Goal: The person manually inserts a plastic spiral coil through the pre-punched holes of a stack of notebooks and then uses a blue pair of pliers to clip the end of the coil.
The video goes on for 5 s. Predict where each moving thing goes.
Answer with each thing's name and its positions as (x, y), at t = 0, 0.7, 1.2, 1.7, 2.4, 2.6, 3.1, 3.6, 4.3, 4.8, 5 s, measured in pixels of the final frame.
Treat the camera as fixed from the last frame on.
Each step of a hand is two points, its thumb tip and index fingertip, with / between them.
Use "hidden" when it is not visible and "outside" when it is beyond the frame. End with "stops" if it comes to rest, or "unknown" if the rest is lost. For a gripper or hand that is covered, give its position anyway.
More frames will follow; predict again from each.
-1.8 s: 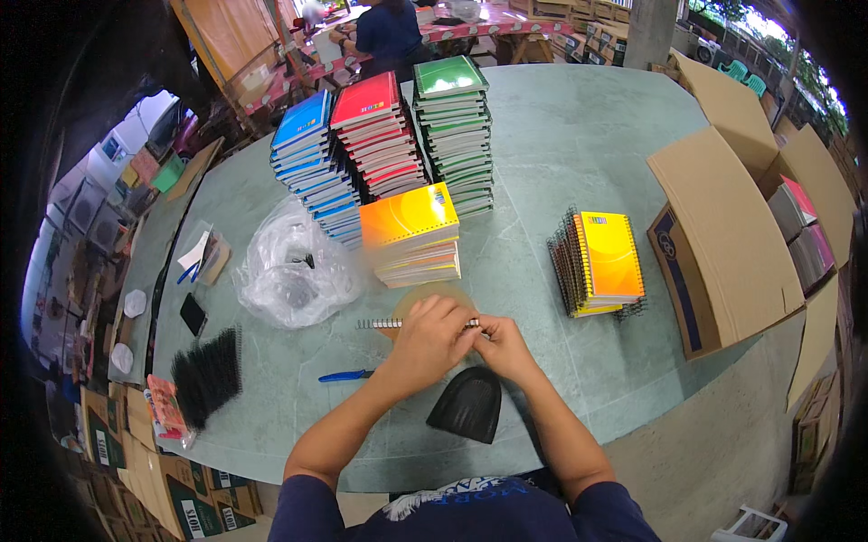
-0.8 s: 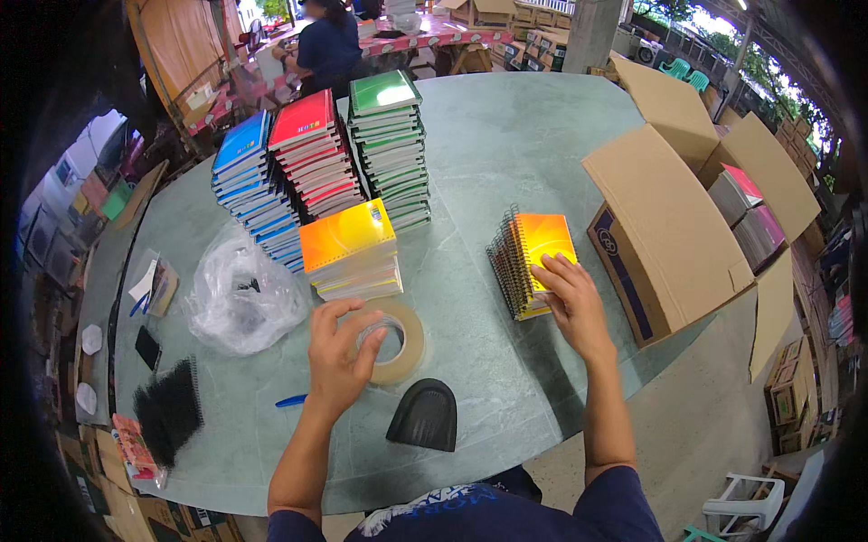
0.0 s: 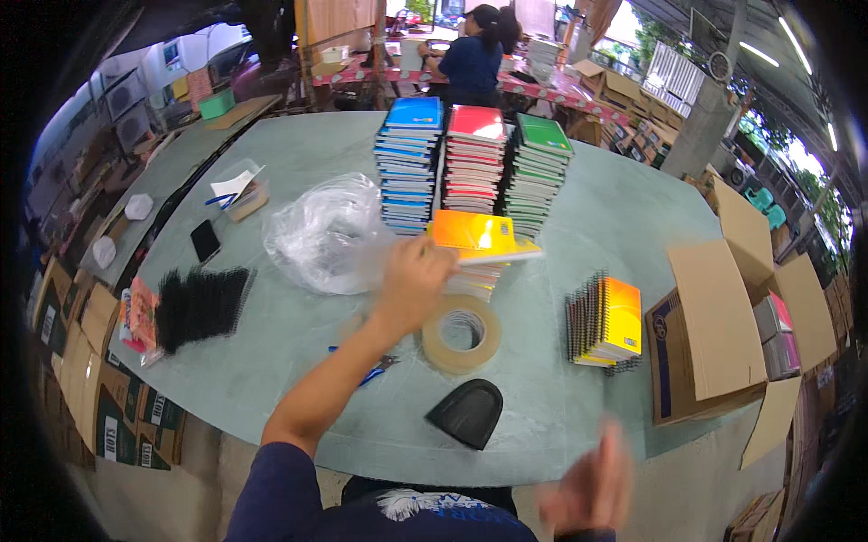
yellow-orange notebook: (481, 238) (458, 336) (469, 325) (473, 324) (473, 320) (475, 321) (475, 323) (477, 319) (473, 327) stops
black spiral coil: hidden hidden (238, 302) (389, 315) (398, 318) (399, 321) (405, 320) (411, 311) (423, 311) (444, 302) (443, 312)
black rubber pad: (467, 413) (467, 413) (467, 413) (467, 413) (467, 413) (467, 413) (467, 413) (471, 413) (431, 354) (463, 327) (459, 299)
left hand: (447, 272)/(451, 255) (267, 315)/(259, 313) (250, 313)/(244, 308) (410, 317)/(417, 310) (418, 327)/(417, 308) (415, 334)/(409, 326) (418, 321)/(414, 307) (459, 399)/(455, 378) (430, 350)/(439, 334) (434, 313)/(443, 291) (433, 298)/(441, 279)
right hand: (550, 507)/(604, 460) (466, 339)/(455, 326) (470, 326)/(464, 315) (456, 323)/(454, 314) (435, 321)/(438, 313) (436, 321)/(441, 308) (441, 330)/(443, 308) (439, 322)/(443, 307) (474, 339)/(475, 329) stops

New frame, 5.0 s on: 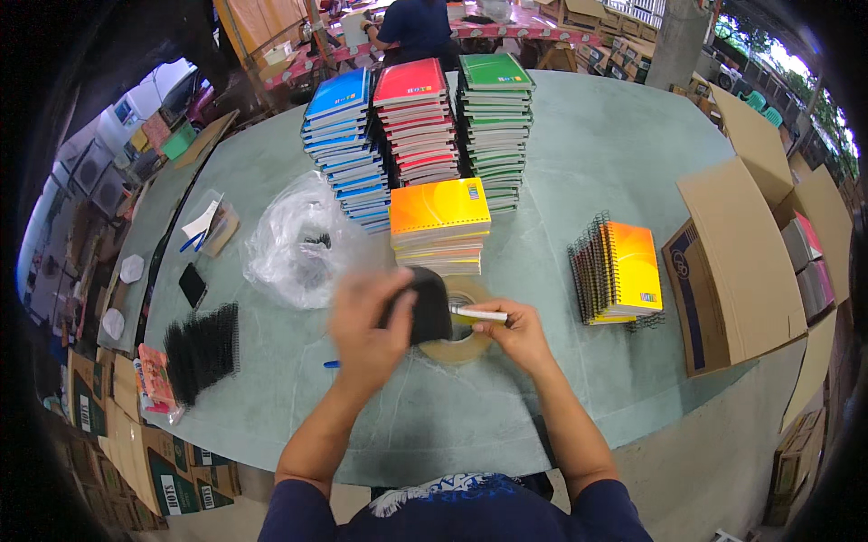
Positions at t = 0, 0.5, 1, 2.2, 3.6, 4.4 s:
yellow-orange notebook: (464, 316) (471, 319) (468, 322) (462, 319) (638, 266) (642, 263)
yellow-orange notebook: (439, 206) (439, 206) (439, 206) (439, 206) (439, 206) (456, 323)
black spiral coil: (425, 306) (437, 310) (449, 314) (445, 308) (611, 263) (611, 264)
black rubber pad: (419, 306) (442, 299) (462, 404) stops
left hand: (404, 298)/(404, 278) (429, 294)/(422, 270) (450, 323)/(450, 298) (493, 326)/(497, 310) (622, 325)/(620, 273) (423, 337)/(423, 309)
right hand: (472, 326)/(468, 309) (475, 332)/(466, 313) (482, 326)/(471, 309) (485, 325)/(484, 312) (657, 271)/(656, 250) (473, 325)/(469, 304)

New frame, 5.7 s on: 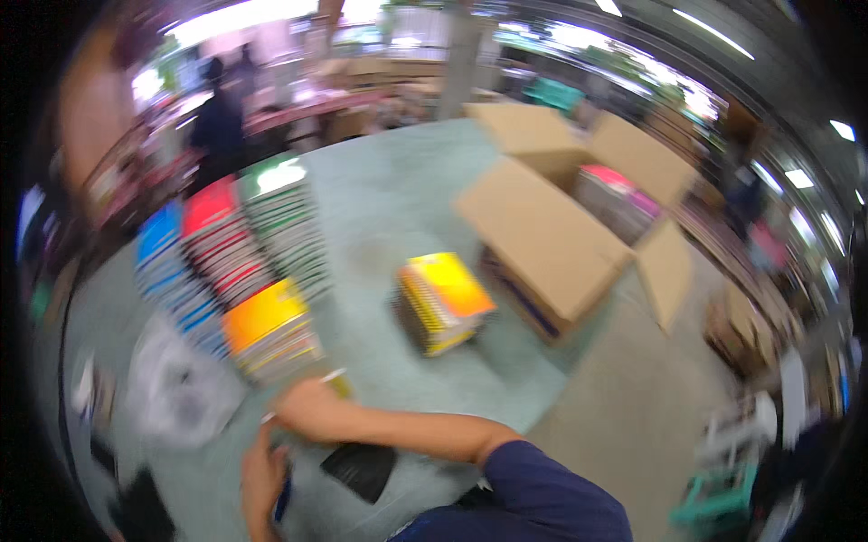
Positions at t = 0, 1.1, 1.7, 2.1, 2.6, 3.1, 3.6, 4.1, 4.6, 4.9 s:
yellow-orange notebook: (309, 393) (321, 391) (319, 393) (316, 392) (319, 397) (321, 394) (327, 399) (327, 402) stops
black spiral coil: hidden (261, 420) (264, 424) (255, 422) (254, 436) (270, 404) (292, 406) (311, 402) (311, 407) (311, 409)
black rubber pad: (361, 467) (361, 467) (361, 467) (361, 467) (380, 461) (251, 419) (263, 411) (294, 416) (315, 417) (318, 403)
left hand: (280, 453)/(267, 416) (276, 419)/(264, 409) (275, 431)/(266, 418) (272, 423)/(260, 409) (380, 455)/(358, 440) (266, 431)/(243, 403) (246, 414)/(229, 399) (275, 411)/(264, 393) (300, 413)/(294, 394) (305, 395)/(297, 375)
right hand: (283, 422)/(289, 416) (287, 411)/(282, 403) (281, 410)/(284, 400) (283, 411)/(278, 400) (284, 421)/(271, 408) (334, 390)/(325, 380) (339, 395)/(326, 386) (333, 400)/(318, 383) (338, 408)/(319, 393) (343, 415)/(324, 402)

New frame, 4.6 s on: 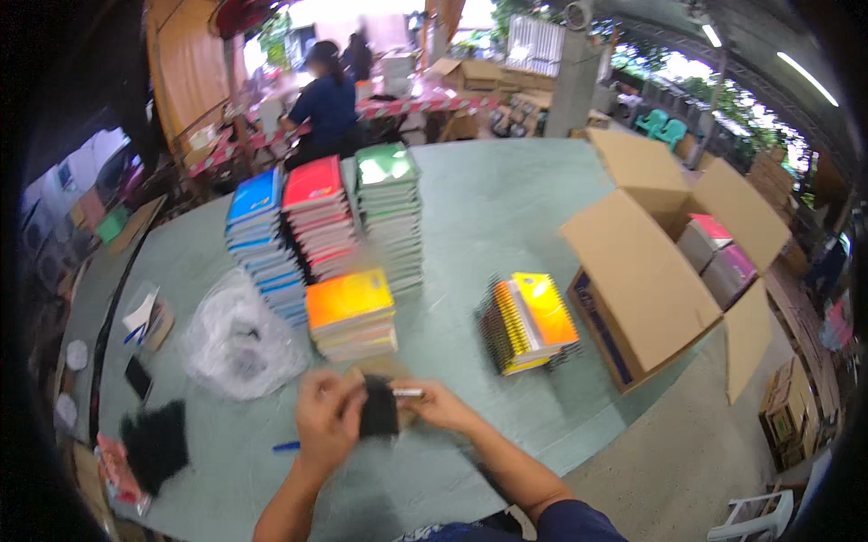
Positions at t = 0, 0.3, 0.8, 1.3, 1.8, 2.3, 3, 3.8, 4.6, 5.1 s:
yellow-orange notebook: (388, 400) (389, 399) (389, 404) (390, 400) (389, 399) (386, 397) (403, 398) (539, 316) (529, 311) (532, 314)
yellow-orange notebook: (349, 298) (349, 298) (349, 298) (349, 298) (349, 298) (349, 298) (349, 298) (349, 298) (340, 301) (383, 386)
black spiral coil: (369, 396) (367, 399) (365, 403) (368, 394) (366, 394) (366, 387) (383, 390) (515, 317) (508, 319) (508, 319)
black rubber pad: (370, 406) (378, 394) (418, 457) stops
left hand: (357, 398)/(357, 380) (367, 384)/(366, 364) (385, 396)/(381, 380) (402, 399)/(391, 382) (409, 399)/(405, 389) (405, 398)/(397, 382) (410, 399)/(415, 380) (511, 343)/(536, 328) (330, 332)/(320, 306) (356, 401)/(353, 381)
right hand: (394, 403)/(381, 384) (398, 410)/(383, 393) (405, 402)/(389, 383) (411, 401)/(406, 392) (416, 396)/(415, 384) (419, 398)/(418, 387) (423, 400)/(422, 392) (567, 327)/(562, 308) (528, 333)/(534, 303) (407, 398)/(406, 371)

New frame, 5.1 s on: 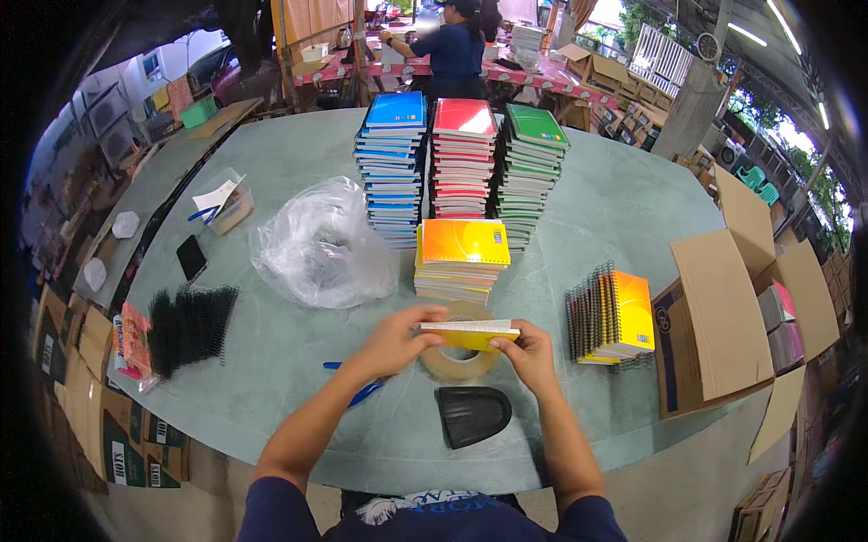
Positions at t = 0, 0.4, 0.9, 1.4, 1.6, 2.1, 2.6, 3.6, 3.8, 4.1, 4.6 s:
yellow-orange notebook: (469, 335) (456, 340) (462, 344) (456, 326) (448, 328) (455, 333) (450, 333) (449, 338) (464, 338) (461, 335) (464, 344)
black spiral coil: hidden hidden hidden (218, 338) (209, 323) (385, 345) (382, 334) (389, 299) (398, 314) (396, 321) (407, 331)
black rubber pad: (473, 415) (473, 415) (473, 415) (473, 415) (473, 415) (473, 415) (473, 415) (456, 428) (409, 339) (410, 350) (402, 338)
left hand: (436, 341)/(439, 320) (442, 352)/(441, 334) (407, 342)/(408, 324) (234, 352)/(229, 356) (215, 316)/(216, 312) (414, 349)/(415, 328) (397, 323)/(390, 311) (447, 426)/(445, 395) (397, 350)/(404, 314) (400, 345)/(405, 324) (405, 354)/(414, 331)
right hand: (483, 354)/(489, 327) (490, 335)/(507, 311) (451, 348)/(450, 339) (458, 325)/(457, 312) (442, 332)/(442, 318) (432, 331)/(432, 325) (437, 338)/(422, 325) (469, 333)/(472, 318) (480, 337)/(477, 327) (471, 345)/(471, 330) (471, 354)/(467, 338)

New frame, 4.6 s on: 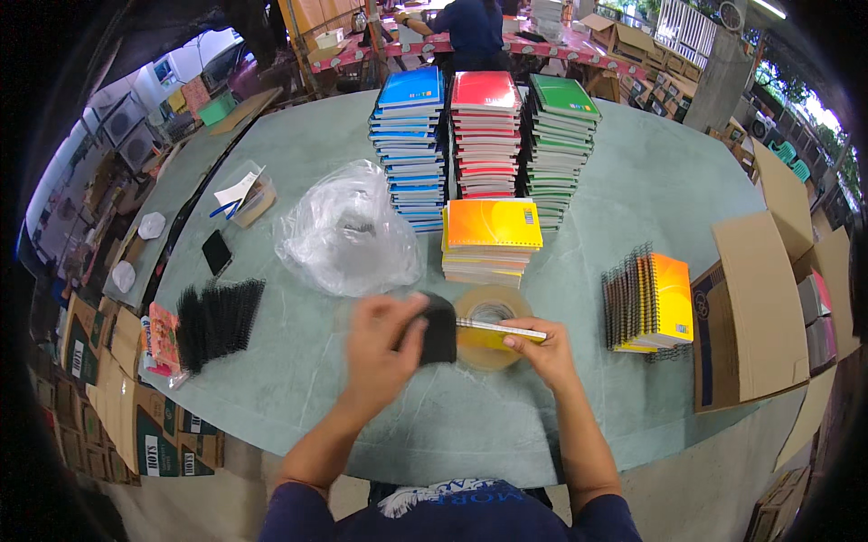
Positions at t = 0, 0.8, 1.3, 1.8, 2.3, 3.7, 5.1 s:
yellow-orange notebook: (494, 335) (494, 341) (493, 345) (492, 344) (492, 340) (494, 335) (648, 264)
black spiral coil: (434, 320) (443, 325) (448, 329) (463, 329) (458, 327) (475, 323) (681, 267)
black rubber pad: (427, 329) (472, 332) (504, 349) (486, 416) stops
left hand: (432, 345)/(440, 321) (463, 338)/(468, 315) (480, 330)/(483, 304) (490, 356)/(498, 332) (496, 350)/(504, 328) (494, 339)/(495, 311) (541, 375)/(562, 350)
right hand: (502, 342)/(498, 326) (494, 355)/(487, 336) (498, 359)/(487, 338) (507, 348)/(506, 326) (512, 345)/(508, 332) (516, 337)/(511, 324) (664, 283)/(665, 259)

